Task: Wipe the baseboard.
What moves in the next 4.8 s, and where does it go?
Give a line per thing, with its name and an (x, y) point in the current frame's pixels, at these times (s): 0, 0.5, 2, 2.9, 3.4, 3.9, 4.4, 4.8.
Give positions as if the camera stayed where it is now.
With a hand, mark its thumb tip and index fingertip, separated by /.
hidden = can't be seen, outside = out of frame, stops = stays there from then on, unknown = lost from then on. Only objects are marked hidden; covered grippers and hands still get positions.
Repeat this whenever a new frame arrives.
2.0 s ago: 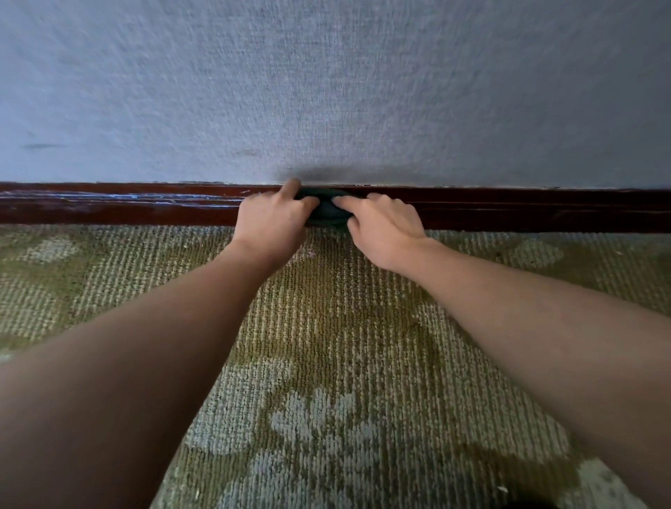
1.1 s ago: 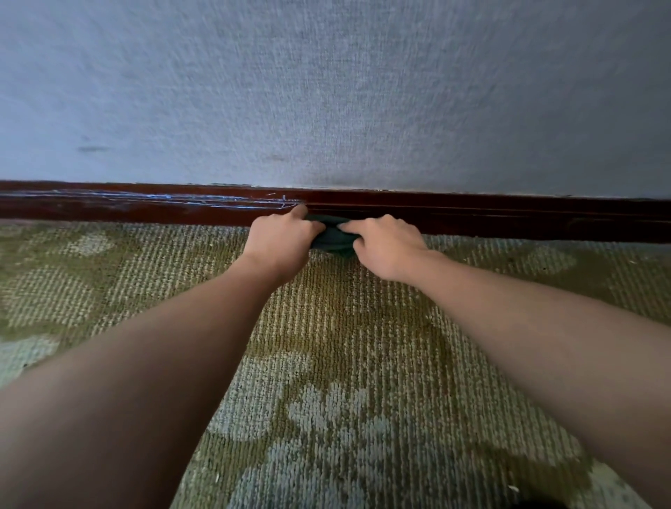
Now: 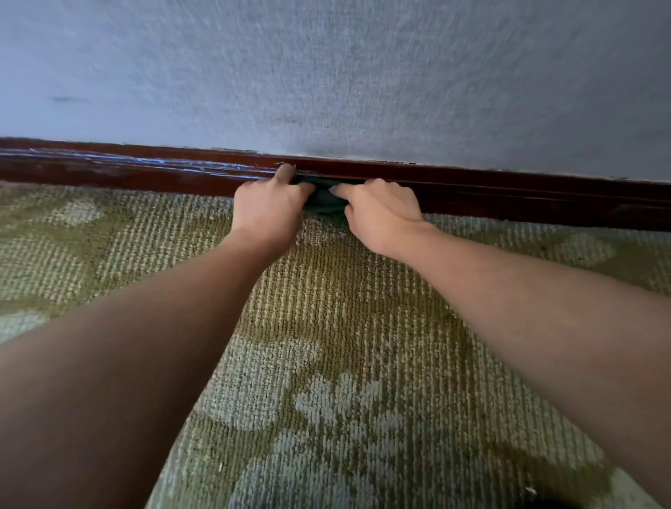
dark green cloth: (324, 199) (328, 196) (303, 181) (299, 181) (272, 183) (280, 221) (289, 207) (294, 199)
left hand: (291, 201)/(304, 185) (302, 193)/(315, 175) (270, 179)/(288, 166) (267, 177)/(289, 164) (241, 173)/(261, 162) (253, 209)/(269, 193) (260, 196)/(287, 173) (263, 197)/(283, 174)
right hand: (357, 193)/(326, 173) (359, 189)/(331, 168) (336, 180)/(302, 154) (332, 184)/(298, 156) (305, 185)/(276, 160) (305, 206)/(281, 196) (311, 217)/(299, 193) (323, 200)/(305, 181)

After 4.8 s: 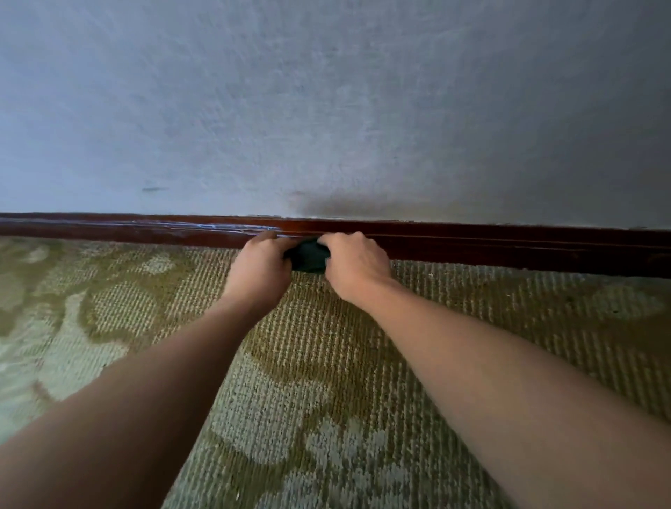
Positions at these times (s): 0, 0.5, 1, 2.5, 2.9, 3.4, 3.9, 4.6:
dark green cloth: (307, 255) (302, 245) (300, 260) (271, 241) (275, 238) (265, 252) (261, 241) (243, 247)
left hand: (281, 255)/(299, 234) (283, 245)/(292, 233) (276, 254)/(288, 240) (245, 248)/(255, 228) (252, 242)/(265, 219) (241, 251)/(258, 231) (237, 242)/(253, 220) (219, 250)/(234, 230)
right hand: (331, 255)/(318, 239) (311, 256)/(310, 235) (310, 265)/(305, 242) (282, 249)/(272, 221) (289, 248)/(277, 218) (275, 253)/(265, 233) (269, 241)/(261, 217) (252, 250)/(240, 225)

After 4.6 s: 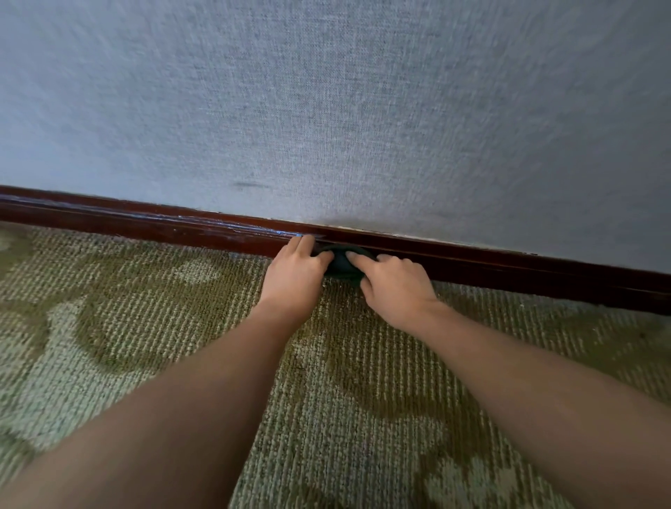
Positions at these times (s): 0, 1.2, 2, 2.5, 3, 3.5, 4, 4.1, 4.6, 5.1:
dark green cloth: (343, 263) (330, 256) (323, 245) (324, 266) (331, 262) (318, 266) (306, 245) (306, 242) (305, 246) (305, 256)
left hand: (313, 264)/(327, 242) (302, 262)/(313, 240) (293, 247)/(306, 232) (293, 258)/(310, 244) (304, 262)/(314, 248) (292, 268)/(302, 251) (274, 247)/(288, 226) (273, 243)/(286, 223) (276, 244)/(290, 233) (276, 255)/(291, 240)
right hand: (359, 268)/(341, 238) (351, 264)/(330, 233) (345, 256)/(320, 231) (341, 263)/(323, 245) (348, 263)/(330, 244) (335, 272)/(321, 252) (323, 247)/(313, 228) (324, 245)/(312, 225) (322, 249)/(304, 233) (323, 256)/(307, 241)

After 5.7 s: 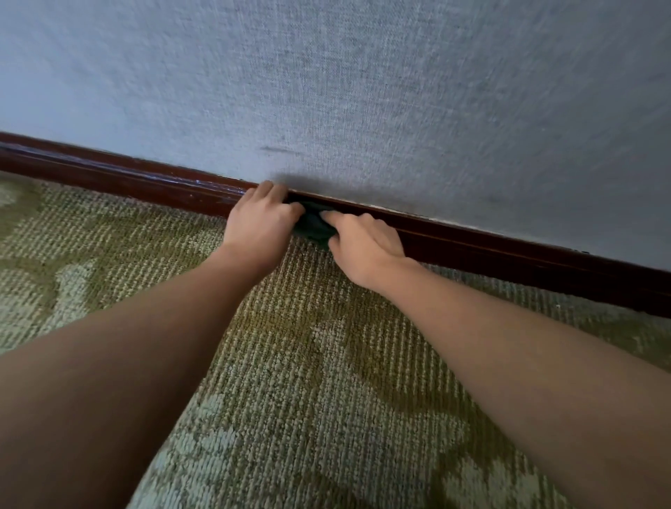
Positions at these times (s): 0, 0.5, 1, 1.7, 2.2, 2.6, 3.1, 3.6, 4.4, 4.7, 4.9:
dark green cloth: (313, 222) (325, 231) (345, 226) (334, 223) (321, 222) (316, 220) (288, 216) (281, 211) (259, 224) (252, 225) (251, 227)
left hand: (285, 219)/(298, 203) (290, 231)/(305, 212) (311, 232)/(323, 219) (289, 237)/(305, 217) (274, 239)/(286, 227) (283, 221)/(297, 202) (253, 215)/(273, 190) (246, 214)/(265, 192) (224, 225)/(233, 213) (214, 232)/(221, 219) (220, 225)/(233, 210)
right hand: (336, 226)/(318, 203) (345, 238)/(328, 207) (373, 236)/(356, 205) (360, 231)/(343, 212) (342, 224)/(324, 195) (333, 227)/(319, 195) (300, 225)/(295, 194) (294, 221)/(288, 188) (276, 224)/(271, 204) (260, 237)/(261, 208) (264, 234)/(263, 208)

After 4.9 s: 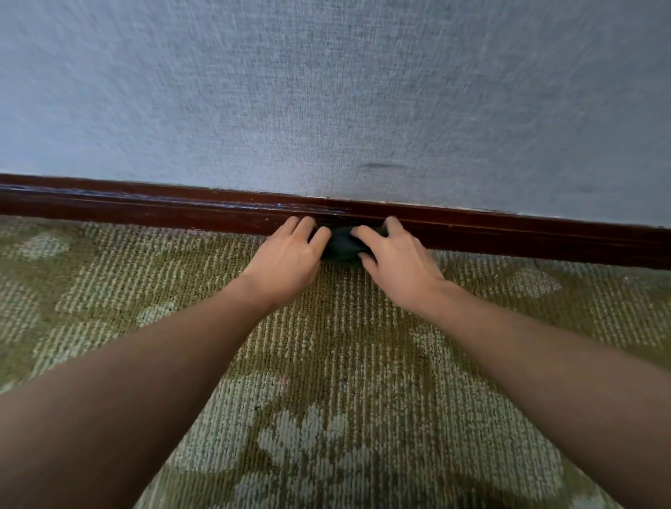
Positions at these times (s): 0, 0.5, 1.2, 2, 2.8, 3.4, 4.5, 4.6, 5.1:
dark green cloth: (344, 244) (351, 236) (344, 216) (340, 240) (337, 233) (336, 231) (317, 216) (317, 216) (315, 221)
left hand: (316, 247)/(321, 230) (329, 240)/(328, 220) (309, 225)/(323, 206) (308, 249)/(323, 228) (301, 243)/(312, 235) (295, 266)/(305, 255) (288, 214)/(298, 197) (287, 213)/(298, 197) (286, 219)/(294, 210)
right hand: (360, 249)/(351, 223) (364, 243)/(359, 211) (369, 229)/(351, 204) (366, 257)/(345, 231) (352, 241)/(341, 222) (345, 239)/(342, 228) (338, 219)/(323, 196) (340, 222)/(324, 196) (342, 236)/(322, 210)

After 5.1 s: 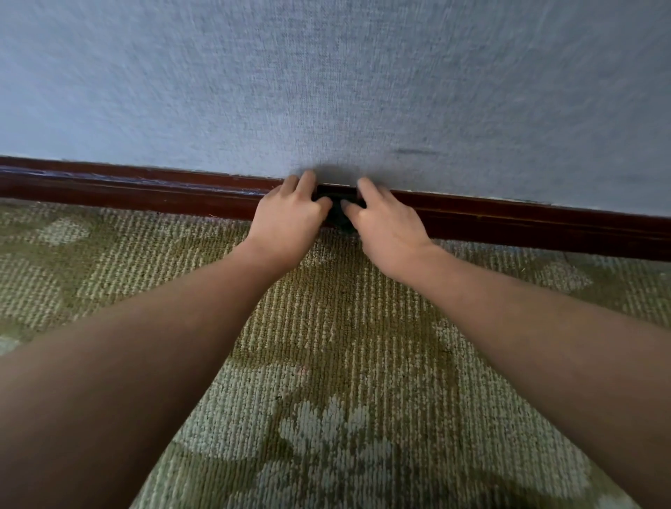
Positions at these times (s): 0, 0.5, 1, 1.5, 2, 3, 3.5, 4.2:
dark green cloth: (338, 210) (334, 214) (332, 214) (332, 219) (330, 228) (311, 200) (308, 223) (302, 216)
left hand: (308, 207)/(316, 198) (305, 211)/(315, 199) (297, 221)/(306, 213) (291, 238)/(305, 226) (286, 254)/(302, 238) (271, 215)/(278, 208) (267, 238)/(280, 226) (257, 241)/(270, 233)
right hand: (366, 226)/(345, 198) (367, 226)/(344, 196) (361, 225)/(340, 197) (359, 231)/(341, 205) (357, 243)/(341, 221) (334, 210)/(318, 185) (327, 231)/(317, 206) (329, 227)/(312, 205)

